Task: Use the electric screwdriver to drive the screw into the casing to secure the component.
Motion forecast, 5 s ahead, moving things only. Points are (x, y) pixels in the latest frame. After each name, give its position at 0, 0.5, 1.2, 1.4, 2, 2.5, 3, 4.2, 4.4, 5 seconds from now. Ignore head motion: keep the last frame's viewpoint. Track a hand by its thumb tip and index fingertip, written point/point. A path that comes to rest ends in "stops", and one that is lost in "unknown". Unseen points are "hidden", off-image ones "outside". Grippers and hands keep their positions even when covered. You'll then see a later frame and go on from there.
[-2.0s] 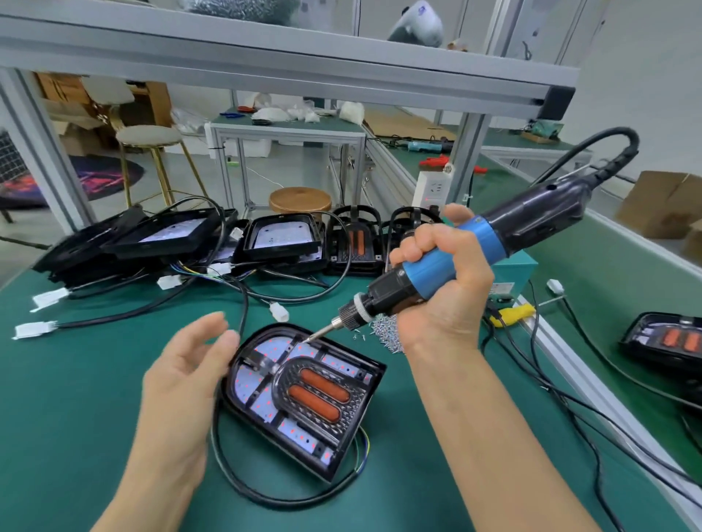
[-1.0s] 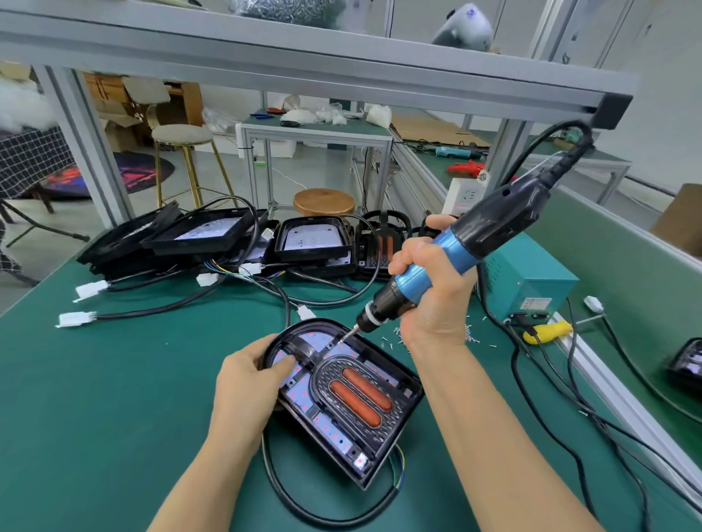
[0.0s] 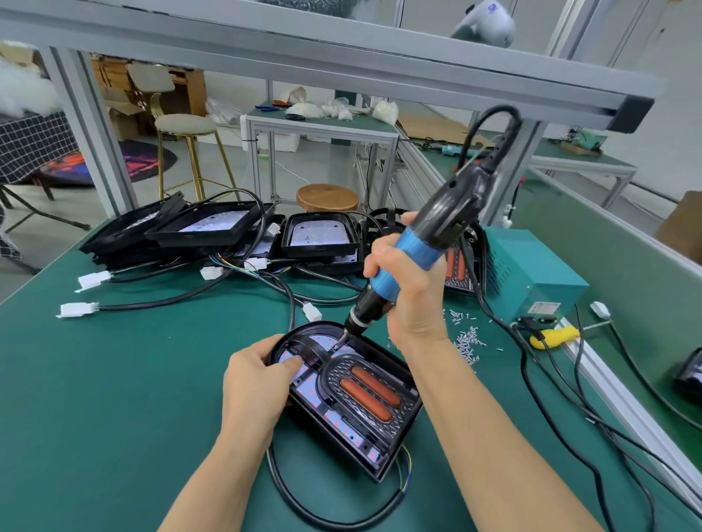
blue and black electric screwdriver: (417, 247) (410, 254) (539, 262) (563, 275) (591, 287) (599, 286) (604, 285) (586, 290) (583, 293) (551, 311)
black lamp casing with orange-striped insert: (349, 395) (352, 394) (342, 369) (353, 370) (374, 374) (374, 374) (374, 374) (374, 374) (374, 374) (344, 364)
small silver screw: hidden hidden hidden hidden hidden hidden hidden (373, 342) (372, 346) (373, 405)
left hand: (305, 364)/(314, 337) (297, 365)/(309, 338) (280, 343)/(286, 327) (279, 319)/(281, 296) (390, 322)/(396, 322) (400, 331)/(398, 332) (374, 325)/(375, 311) (376, 355)/(383, 346) (388, 363)/(381, 335) (340, 361)/(332, 357)
right hand: (371, 253)/(385, 229) (365, 257)/(382, 255) (495, 240)/(520, 235) (529, 249)/(551, 232) (548, 264)/(568, 251) (556, 264)/(577, 249) (593, 243)/(609, 229) (570, 248)/(588, 228) (564, 255)/(583, 235) (501, 297)/(517, 268)

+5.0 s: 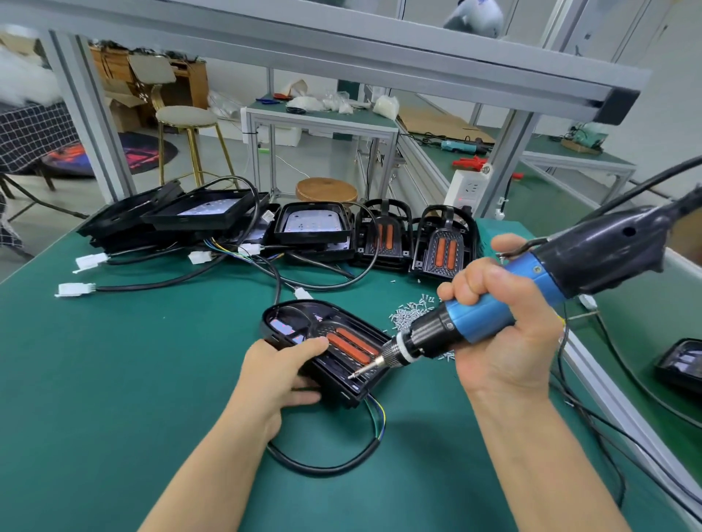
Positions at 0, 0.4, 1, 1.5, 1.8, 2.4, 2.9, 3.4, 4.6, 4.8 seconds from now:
blue and black electric screwdriver: (521, 287) (502, 297) (485, 299) (481, 302) (479, 300) (472, 304) (465, 306) (445, 301) (603, 286) (598, 293)
small silver screw: (352, 376) (351, 388) (350, 389) (345, 391) (343, 392) (341, 395) hidden hidden hidden hidden
left hand: (327, 341)/(320, 338) (327, 349)/(310, 337) (328, 351)/(311, 336) (327, 349)/(310, 336) (327, 350)/(310, 336) (328, 350)/(309, 336) (326, 353)/(308, 339) (326, 354)/(311, 342) (305, 336)/(296, 300) (385, 292)/(394, 295)
right hand: (475, 275)/(491, 247) (457, 288)/(469, 253) (439, 293)/(452, 260) (434, 298)/(447, 261) (430, 296)/(443, 260) (422, 303)/(435, 266) (410, 306)/(421, 264) (389, 314)/(406, 281) (564, 259)/(588, 242) (561, 266)/(586, 250)

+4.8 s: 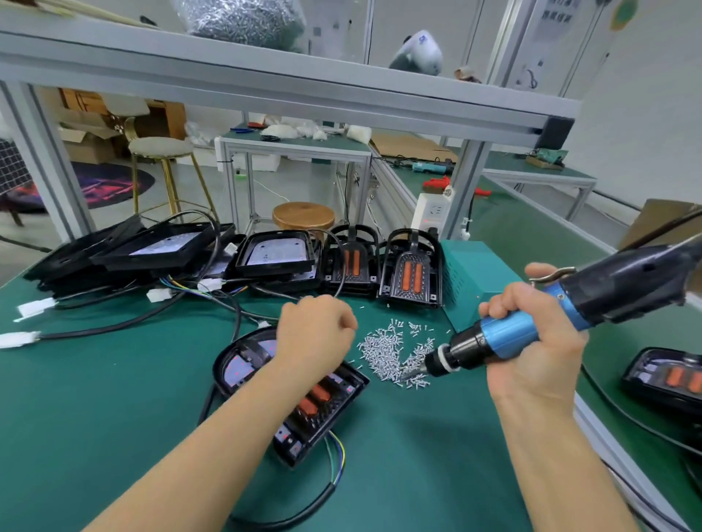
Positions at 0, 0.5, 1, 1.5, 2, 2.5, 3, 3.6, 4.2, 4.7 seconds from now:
blue and black electric screwdriver: (543, 318) (544, 319) (551, 306) (489, 294) (488, 288) (462, 307) (444, 313) (481, 308) (487, 308) (493, 307)
small silver screw: hidden hidden (341, 331) (318, 359) (325, 350) (340, 379) hidden hidden hidden hidden
left hand: (346, 323)/(356, 326) (340, 343)/(347, 348) (335, 338)/(339, 328) (313, 374)/(319, 365) (328, 364)/(334, 353) (335, 352)/(348, 352) (338, 363)/(348, 364) (343, 337)/(354, 336) (354, 345)/(363, 345) (360, 344)/(369, 348)
right hand: (507, 293)/(529, 275) (507, 298)/(529, 279) (530, 276)/(549, 257) (463, 263)/(480, 243) (458, 258)/(475, 241) (423, 294)/(439, 275) (401, 304)/(416, 282) (444, 292)/(463, 274) (448, 292)/(470, 272) (454, 290)/(473, 271)

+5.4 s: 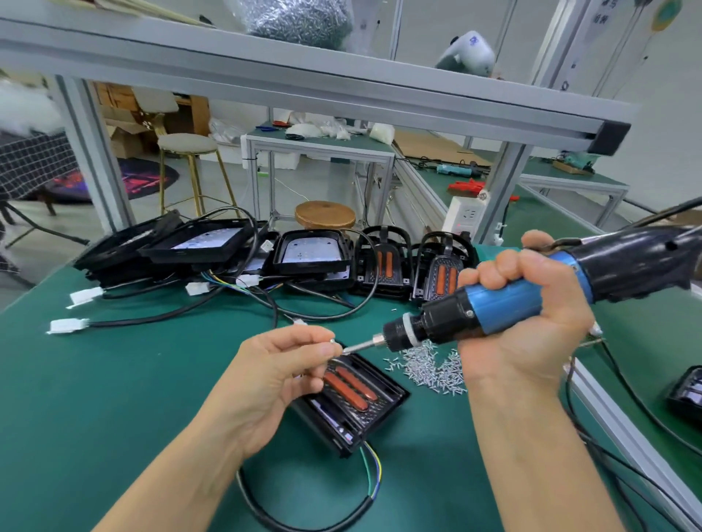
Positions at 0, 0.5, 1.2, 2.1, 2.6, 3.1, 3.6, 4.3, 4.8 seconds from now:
blue and black electric screwdriver: (529, 294) (499, 285) (454, 290) (360, 302) (350, 302) (471, 298) (528, 383) (520, 377) (542, 397)
black lamp casing with orange-striped insert: (342, 392) (342, 392) (342, 392) (324, 402) (325, 407) (341, 391) (334, 385) (335, 384) (346, 395)
small silver screw: (340, 352) (321, 352) (293, 331) hidden hidden hidden hidden hidden hidden
left hand: (338, 359)/(340, 343) (322, 366)/(330, 360) (307, 343)/(299, 330) (272, 366)/(281, 368) (273, 368)/(286, 368) (315, 342)/(325, 346) (228, 366)/(236, 367) (306, 364)/(300, 376) (314, 384)/(325, 370)
right hand: (510, 262)/(527, 241) (480, 253)/(498, 232) (434, 264)/(452, 243) (332, 293)/(346, 271) (324, 295)/(336, 275) (428, 296)/(441, 279) (479, 360)/(514, 377) (486, 367)/(527, 370) (355, 378)/(355, 377)

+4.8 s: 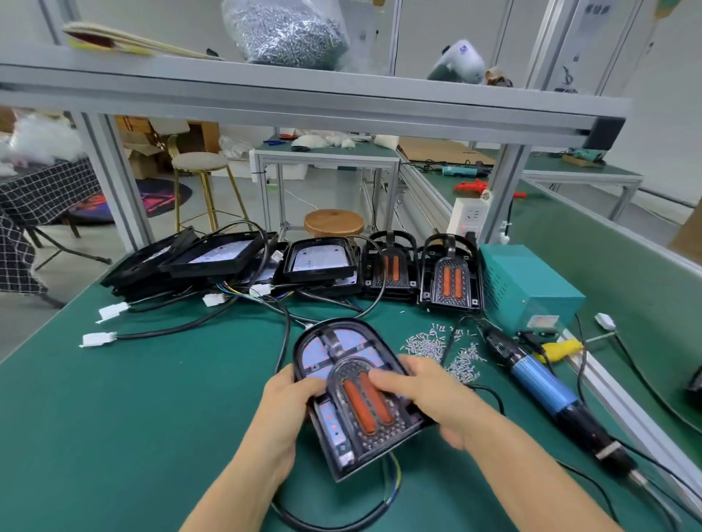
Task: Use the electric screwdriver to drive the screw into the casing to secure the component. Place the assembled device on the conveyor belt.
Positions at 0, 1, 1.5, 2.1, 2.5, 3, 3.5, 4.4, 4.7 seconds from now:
black lamp casing with orange-striped insert: (356, 395) (381, 337) (373, 291) (450, 258) (562, 273) outside outside outside outside
left hand: (326, 386)/(336, 372) (293, 348)/(307, 344) (308, 267)/(328, 263) (380, 315)/(365, 247) (507, 292)/(493, 250) outside/(699, 294) outside outside outside
right hand: (365, 378)/(365, 378) (402, 329)/(390, 325) (399, 284)/(387, 264) (473, 259)/(459, 251) (591, 269)/(577, 266) outside outside outside outside

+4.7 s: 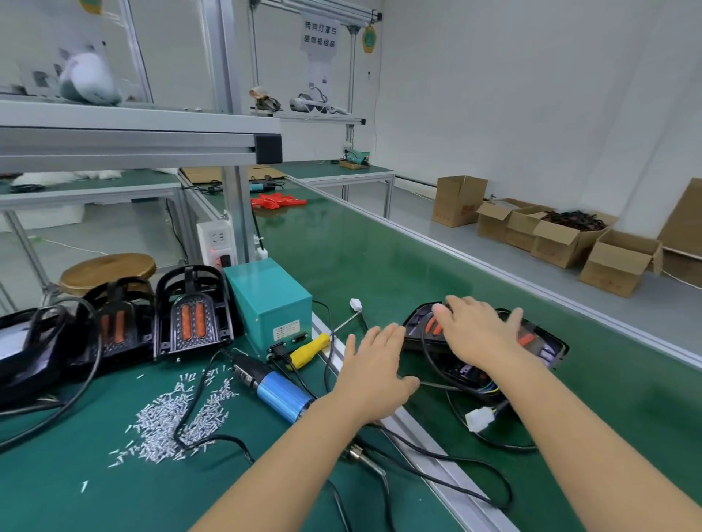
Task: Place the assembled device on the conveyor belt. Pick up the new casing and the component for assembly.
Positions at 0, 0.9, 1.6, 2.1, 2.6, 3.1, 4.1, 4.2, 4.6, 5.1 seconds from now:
black casing with white LED board: (13, 342) (13, 342) (13, 342) (25, 344) (24, 343) (39, 352) outside outside outside outside
left hand: (415, 371)/(402, 317) (64, 446)/(45, 388) outside outside outside outside outside outside outside outside
right hand: (443, 304)/(445, 308) (65, 442)/(92, 391) outside/(55, 314) (51, 342)/(56, 350) (46, 333)/(56, 339) (37, 358)/(68, 342) (72, 529)/outside (60, 528)/outside (179, 352)/(180, 316) (212, 346)/(183, 326)

